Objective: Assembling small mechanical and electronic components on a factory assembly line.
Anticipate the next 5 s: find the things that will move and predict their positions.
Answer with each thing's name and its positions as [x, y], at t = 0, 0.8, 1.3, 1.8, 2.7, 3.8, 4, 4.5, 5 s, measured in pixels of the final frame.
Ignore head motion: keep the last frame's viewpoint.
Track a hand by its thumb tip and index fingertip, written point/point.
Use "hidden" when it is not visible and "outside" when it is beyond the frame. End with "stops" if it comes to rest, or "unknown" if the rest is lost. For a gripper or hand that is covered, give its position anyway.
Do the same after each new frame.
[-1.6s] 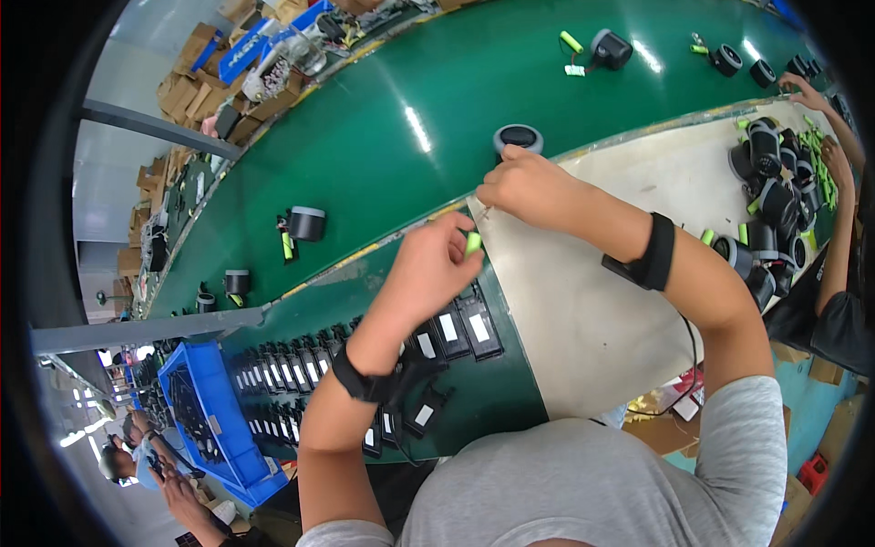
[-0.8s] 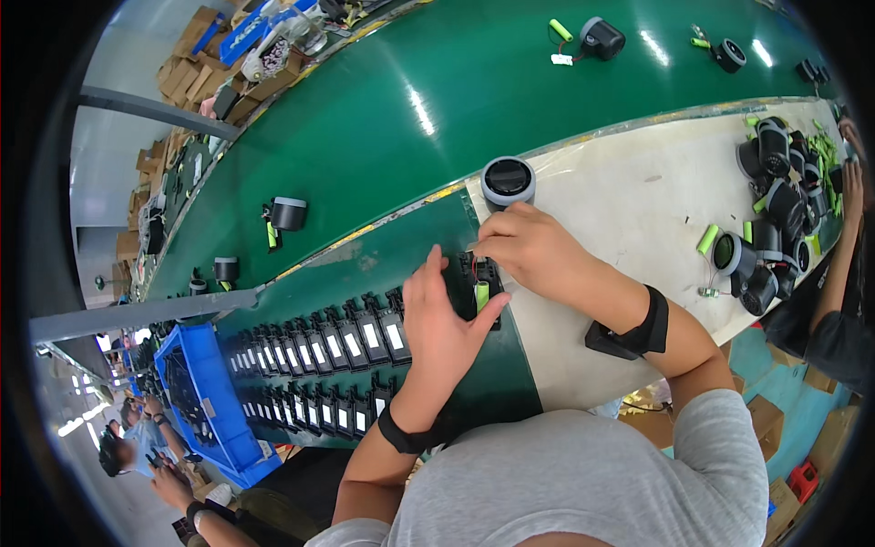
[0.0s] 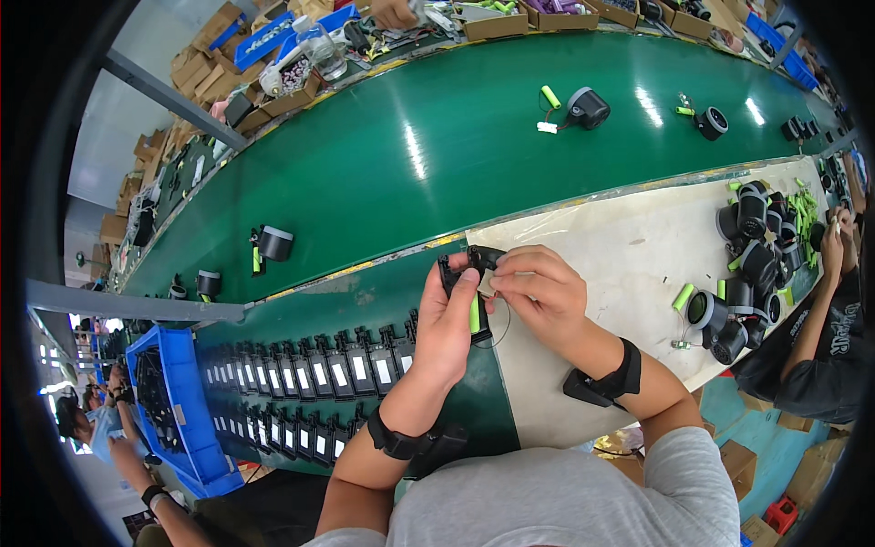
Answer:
round black head with wired green battery: [489, 257] hidden hidden hidden hidden [469, 288] [424, 270] [280, 218] [280, 218]
round black head with wired green battery: [588, 108] [588, 108] [588, 108] [588, 108] [588, 108] [588, 108] [588, 108] [485, 133] hidden
black plastic battery housing: [468, 297] [469, 285] [469, 290] [475, 293] [486, 291] [443, 286] [373, 255] [258, 217] [258, 217]
left hand: [470, 275]/[470, 255] [480, 301]/[478, 264] [489, 302]/[477, 265] [495, 304]/[478, 272] [475, 291]/[472, 266] [475, 296]/[447, 256] [395, 251]/[387, 238] [398, 188]/[411, 153] [447, 206]/[446, 194]
right hand: [498, 285]/[499, 281] [495, 293]/[494, 285] [496, 295]/[490, 286] [496, 300]/[488, 294] [485, 294]/[485, 277] [495, 265]/[494, 228] [504, 201]/[500, 176] [442, 181]/[440, 162] [485, 175]/[477, 170]

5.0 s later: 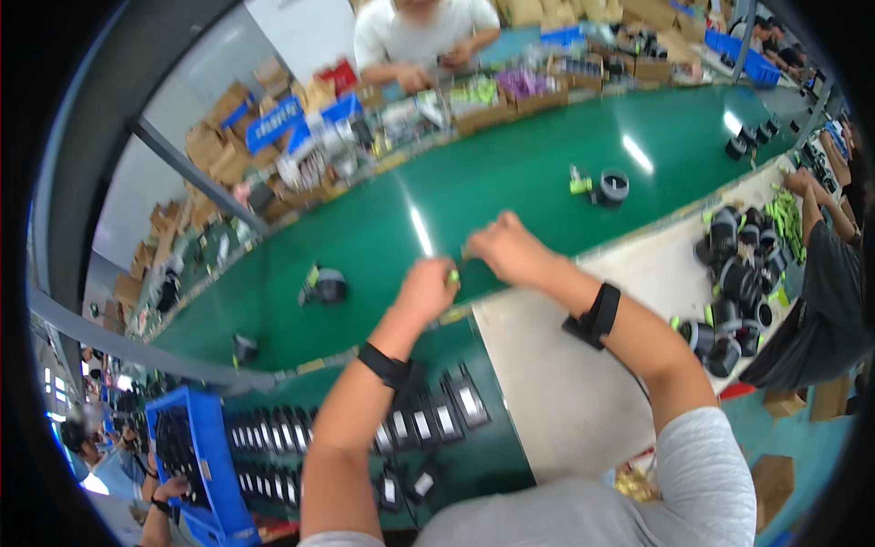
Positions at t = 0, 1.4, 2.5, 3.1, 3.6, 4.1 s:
round black head with wired green battery: hidden hidden [491, 331] [503, 333] [489, 324] [322, 316]
round black head with wired green battery: [611, 187] [611, 187] [611, 187] [611, 187] [611, 187] [537, 221]
black plastic battery housing: [468, 399] [498, 373] [471, 357] [476, 358] [448, 329] [303, 308]
left hand: [452, 286]/[449, 276] [497, 363]/[498, 341] [483, 367]/[480, 343] [485, 366]/[482, 349] [438, 326]/[445, 325] [449, 273]/[427, 245]
right hand: [481, 256]/[474, 253] [512, 335]/[503, 328] [495, 364]/[488, 358] [493, 369]/[489, 365] [471, 325]/[473, 314] [489, 235]/[488, 219]

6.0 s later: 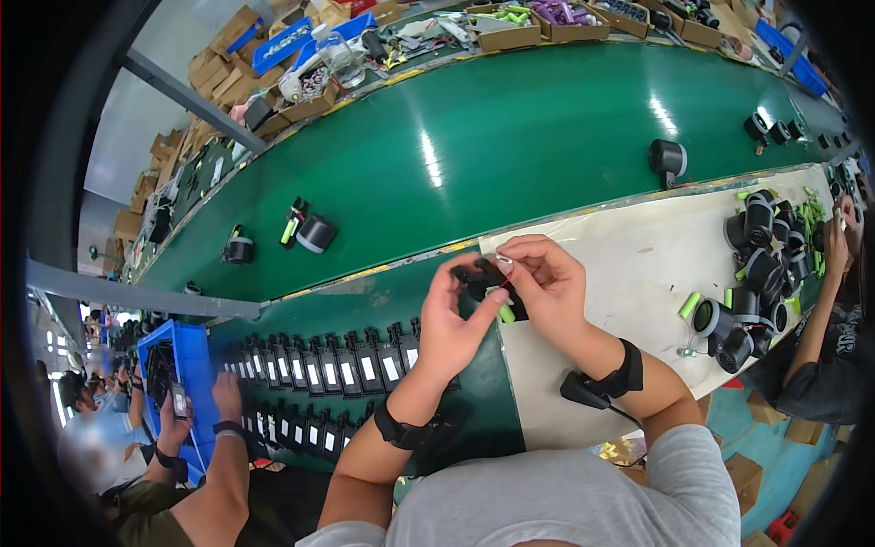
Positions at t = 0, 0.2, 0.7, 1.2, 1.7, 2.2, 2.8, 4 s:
round black head with wired green battery: [509, 273] [509, 249] hidden hidden hidden [505, 302] [500, 301] [507, 299]
black plastic battery housing: [492, 287] [484, 307] [464, 284] [463, 285] [469, 291] [472, 290] [468, 286] [475, 280]
left hand: [499, 290]/[472, 266] [467, 278]/[468, 265] [474, 286]/[479, 261] [476, 298]/[477, 267] [495, 300]/[474, 263] [488, 294]/[481, 267] [484, 286]/[485, 267] [481, 281]/[482, 265]
right hand: [510, 265]/[508, 254] [514, 260]/[510, 250] [499, 286]/[489, 285] [496, 289]/[486, 286] [493, 295]/[484, 287] [493, 296]/[488, 288] [490, 288]/[489, 284] [486, 286]/[482, 283]

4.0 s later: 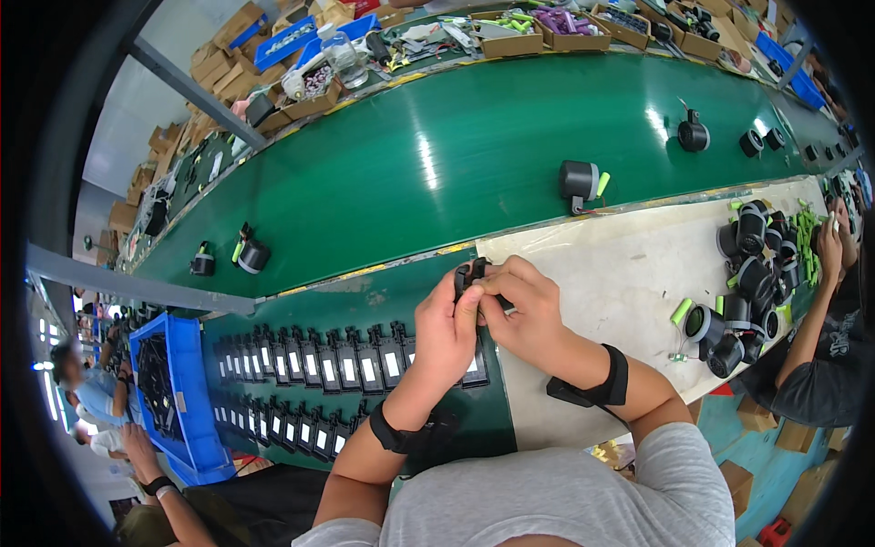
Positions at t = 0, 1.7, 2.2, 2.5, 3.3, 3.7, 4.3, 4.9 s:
round black head with wired green battery: [500, 299] [280, 256] stops
round black head with wired green battery: [578, 181] [507, 220] [451, 260] [460, 266] hidden hidden hidden [483, 301]
black plastic battery housing: [469, 282] [267, 285] stops
black plastic battery housing: [473, 366] [473, 366] [473, 366] [477, 354] [441, 320] [447, 306] [457, 305] [452, 276]
left hand: [474, 283]/[475, 269] [474, 319]/[451, 293] [472, 369]/[460, 353] [481, 365]/[453, 333] [449, 303]/[443, 279] [467, 315]/[455, 287] [469, 308]/[461, 283] [442, 275]/[447, 263]
right hand: [479, 289]/[475, 285] [461, 295]/[446, 295] [469, 317]/[472, 315] [466, 322]/[474, 316] [480, 296]/[473, 289] [473, 306]/[467, 303] [474, 310]/[465, 300] [456, 285]/[460, 276]

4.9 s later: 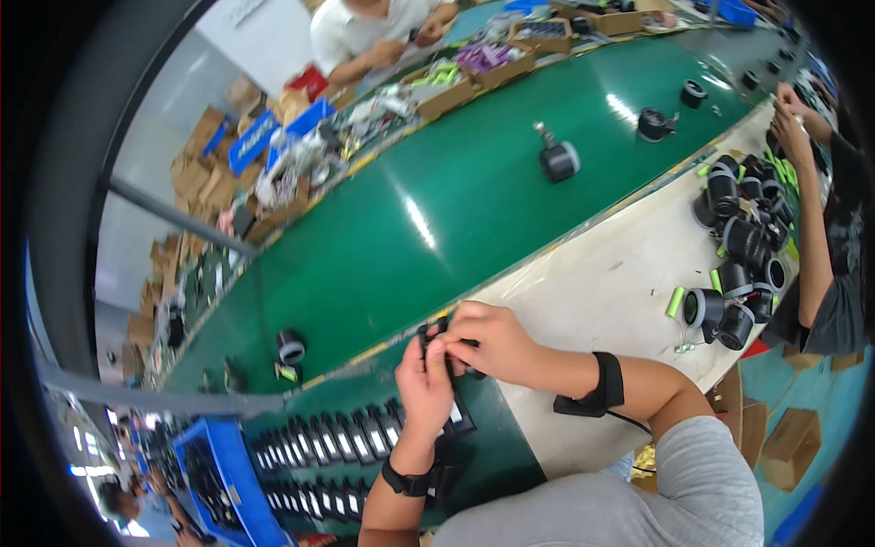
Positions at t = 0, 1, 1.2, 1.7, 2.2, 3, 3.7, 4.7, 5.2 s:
round black head with wired green battery: [462, 358] [332, 282] stops
round black head with wired green battery: [559, 161] [517, 332] [531, 353] [526, 339] [520, 338] [493, 318] hidden [500, 344] [470, 327]
black plastic battery housing: [435, 341] [295, 359] stops
black plastic battery housing: [457, 414] [457, 414] [457, 414] [457, 414] [457, 414] [481, 360] [456, 336] stops
left hand: [435, 337]/[438, 324] [456, 363]/[454, 354] [457, 388]/[457, 380] [448, 412]/[439, 401] [466, 406]/[449, 397] [481, 356]/[457, 328] [471, 351]/[455, 309] [472, 341]/[467, 318] [469, 338]/[463, 316]
right hand: [449, 343]/[450, 335] [519, 366]/[488, 309] [529, 372]/[503, 341] [475, 372]/[475, 366] [481, 372]/[482, 370] [483, 315]/[481, 304] [477, 337]/[475, 333] [476, 343]/[480, 342] [476, 340]/[481, 341]

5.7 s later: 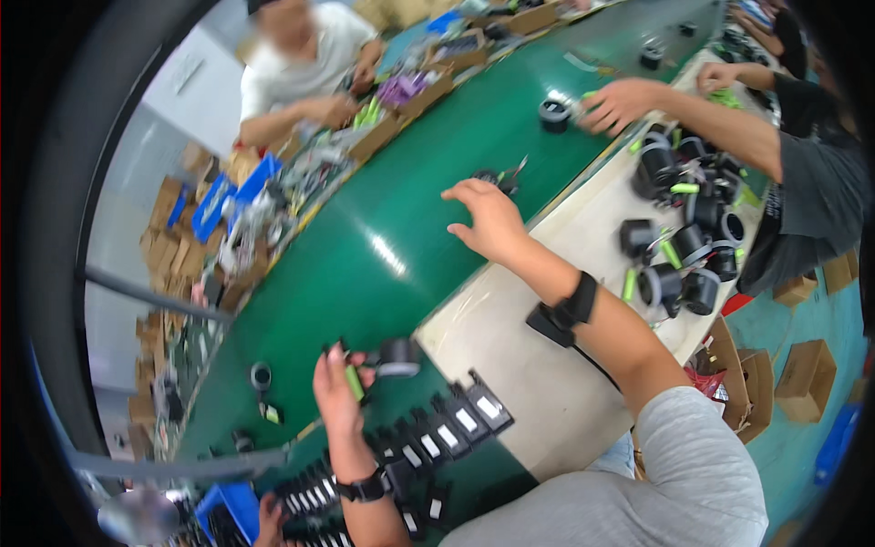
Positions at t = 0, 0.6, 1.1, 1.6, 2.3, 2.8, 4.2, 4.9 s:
round black head with wired green battery: [396, 358] [362, 374] [324, 389] stops
round black head with wired green battery: [487, 182] [408, 295] [486, 286] [521, 347] [483, 363] hidden hidden [389, 360]
black plastic battery housing: [350, 373] [334, 390] [321, 403] stops
black plastic battery housing: [485, 405] [485, 405] [485, 405] [485, 405] [456, 391] [448, 387] [413, 375] [340, 373]
left hand: [335, 354]/[343, 349] [436, 344]/[403, 316] [463, 384]/[461, 381] [502, 397]/[488, 399] [482, 386]/[439, 355] [424, 370]/[424, 349] [446, 372]/[430, 360] [339, 359]/[353, 359]
right hand: [447, 237]/[444, 213] [379, 307]/[374, 270] [475, 302]/[482, 267] [515, 343]/[498, 340] [484, 369]/[463, 367] [444, 346]/[434, 335] [445, 370]/[434, 368] [460, 226]/[462, 191]

